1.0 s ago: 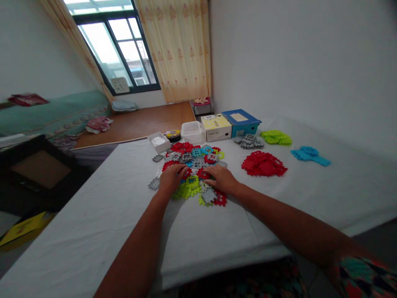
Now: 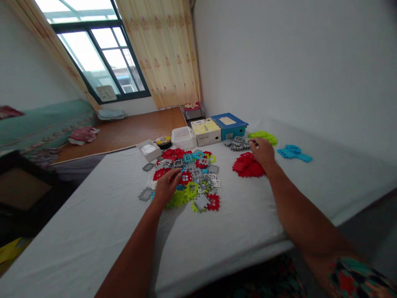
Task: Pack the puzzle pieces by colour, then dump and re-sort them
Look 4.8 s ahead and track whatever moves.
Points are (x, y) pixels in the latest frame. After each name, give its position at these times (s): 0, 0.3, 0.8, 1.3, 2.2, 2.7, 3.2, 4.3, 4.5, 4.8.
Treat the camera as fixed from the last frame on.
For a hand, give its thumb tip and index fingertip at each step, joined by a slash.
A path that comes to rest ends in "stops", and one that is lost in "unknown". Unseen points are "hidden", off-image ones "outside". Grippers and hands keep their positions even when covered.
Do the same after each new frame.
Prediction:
red puzzle piece: (185, 177) (193, 179) (244, 158) hidden hidden hidden hidden hidden hidden hidden
red puzzle piece: (213, 202) (213, 202) (213, 202) (213, 202) (230, 159) (238, 168) hidden hidden hidden hidden
solid grey square puzzle piece: (202, 202) (202, 202) (202, 202) (202, 202) (195, 199) (190, 190) (198, 190) (223, 151) stops
left hand: (181, 175)/(181, 171) (188, 181)/(189, 177) (185, 178)/(187, 173) (201, 199)/(203, 190) (193, 194)/(192, 194) (188, 186)/(187, 185) (195, 185)/(192, 186) (189, 182)/(192, 181) stops
right hand: (248, 145)/(246, 145) (201, 179)/(195, 174) (244, 153)/(243, 153) (219, 189)/(217, 185) (233, 155)/(231, 155) (234, 153)/(232, 152) (203, 198)/(196, 185) (222, 152)/(224, 149) (211, 162)/(214, 159) (211, 175)/(211, 167)

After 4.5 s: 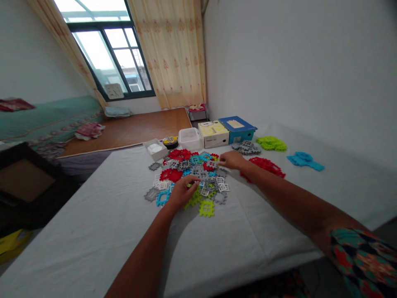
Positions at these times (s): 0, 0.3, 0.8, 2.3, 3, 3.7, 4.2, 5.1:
grey lattice puzzle piece: hidden hidden hidden hidden (190, 177) (199, 169) (195, 172) (235, 143)
left hand: (198, 183)/(200, 183) (198, 184)/(201, 183) (195, 183)/(197, 182) (186, 179)/(188, 177) (186, 179)/(188, 178) (189, 179)/(191, 179) (191, 178)/(191, 176) (188, 176)/(188, 171)
right hand: (220, 164)/(223, 162) (219, 178)/(219, 169) (230, 156)/(231, 151) (222, 155)/(223, 152) (199, 179)/(194, 178) (207, 166)/(205, 164) (205, 169)/(202, 168) (235, 138)/(236, 137)

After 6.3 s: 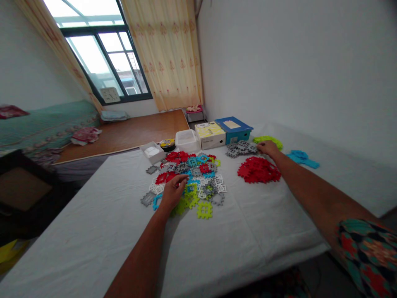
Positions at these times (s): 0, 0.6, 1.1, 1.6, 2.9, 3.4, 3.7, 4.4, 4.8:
grey lattice puzzle piece: (210, 190) (209, 190) (212, 174) (232, 151) hidden hidden hidden hidden hidden
white lattice puzzle piece: (221, 188) (221, 188) (221, 188) (221, 188) (248, 163) (303, 178) (305, 180) stops
left hand: (186, 181)/(188, 177) (184, 180)/(186, 176) (185, 181)/(187, 178) (189, 185)/(193, 182) (194, 189)/(197, 186) (193, 187)/(195, 185) (191, 187)/(193, 184) stops
right hand: (257, 147)/(258, 147) (210, 198)/(202, 191) (214, 179)/(210, 171) (227, 149)/(227, 145) (248, 168)/(249, 166) (300, 181)/(300, 174) (302, 180)/(297, 177) (272, 180)/(267, 174) (226, 198)/(224, 192)

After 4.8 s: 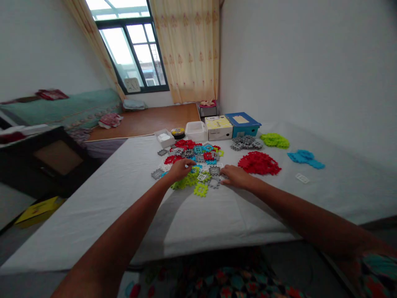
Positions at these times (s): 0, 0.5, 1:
left hand: (191, 167)/(195, 166) (202, 180)/(203, 179) (197, 182)/(201, 179)

